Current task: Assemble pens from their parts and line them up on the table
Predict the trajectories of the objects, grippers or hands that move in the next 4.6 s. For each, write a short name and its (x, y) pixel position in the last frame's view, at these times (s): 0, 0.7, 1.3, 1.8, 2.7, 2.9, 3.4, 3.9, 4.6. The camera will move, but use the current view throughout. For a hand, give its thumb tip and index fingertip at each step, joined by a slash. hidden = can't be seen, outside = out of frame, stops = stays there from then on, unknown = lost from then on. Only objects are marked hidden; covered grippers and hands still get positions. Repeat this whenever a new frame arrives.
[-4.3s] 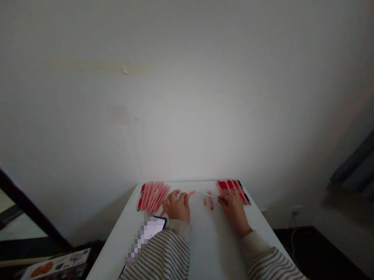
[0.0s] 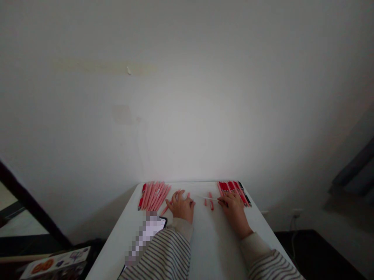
white ink refill: (209, 198) (209, 198) (206, 202) (202, 196) (197, 198) stops
left hand: (192, 204)/(193, 203) (193, 204)/(193, 200) (198, 205)/(199, 203) (195, 202)/(196, 203) (197, 207)/(196, 206) (197, 207)/(196, 206) (190, 200)/(188, 194) (181, 200)/(183, 197) (183, 202)/(185, 200)

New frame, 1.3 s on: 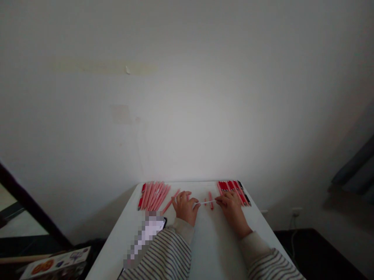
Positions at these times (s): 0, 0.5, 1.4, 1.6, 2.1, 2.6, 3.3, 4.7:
white ink refill: (206, 202) (202, 196) (197, 198) stops
left hand: (198, 205)/(199, 203) (195, 202)/(196, 202) (197, 207)/(196, 206) (197, 207)/(196, 206) (190, 200)/(188, 194) (181, 200)/(183, 197) (182, 202)/(185, 200) (182, 201)/(184, 196)

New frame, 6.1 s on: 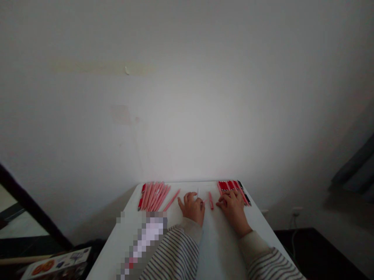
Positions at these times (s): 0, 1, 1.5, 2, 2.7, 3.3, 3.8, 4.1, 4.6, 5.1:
right hand: (220, 203)/(220, 201) (217, 199)/(216, 200) (215, 201)/(214, 202) (214, 202)/(213, 202) (213, 203)/(211, 202) (212, 203)/(211, 203) (212, 202)/(211, 202) (213, 201)/(210, 199) (217, 203)/(211, 201) (216, 204)/(211, 204)

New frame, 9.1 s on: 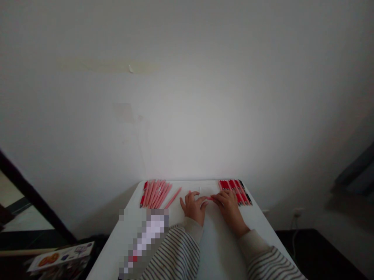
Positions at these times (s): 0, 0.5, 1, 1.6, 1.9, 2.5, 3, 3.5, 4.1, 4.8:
white ink refill: (199, 191) (199, 191) (199, 191) (199, 195) (201, 195) (201, 196) (204, 194) (204, 198) stops
left hand: (205, 203)/(206, 198) (201, 202)/(202, 197) (200, 203)/(200, 198) (199, 204)/(198, 200) (199, 204)/(197, 203) (195, 200)/(196, 200) (191, 197)/(193, 196) (193, 198)/(196, 199) (193, 199)/(196, 199) (198, 199)/(200, 196)

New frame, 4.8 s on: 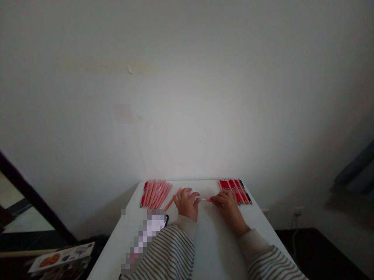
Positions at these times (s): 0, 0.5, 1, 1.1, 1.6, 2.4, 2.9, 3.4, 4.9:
pink lower pen barrel: hidden (189, 193) (189, 193) (189, 193) hidden hidden hidden (190, 195) (201, 198)
left hand: (198, 199)/(199, 195) (195, 202)/(192, 196) (192, 200)/(193, 200) (192, 199)/(193, 198) (191, 197)/(193, 196) (193, 198)/(196, 199) (194, 198)/(196, 195) (188, 198)/(186, 197) (196, 199)/(198, 197)

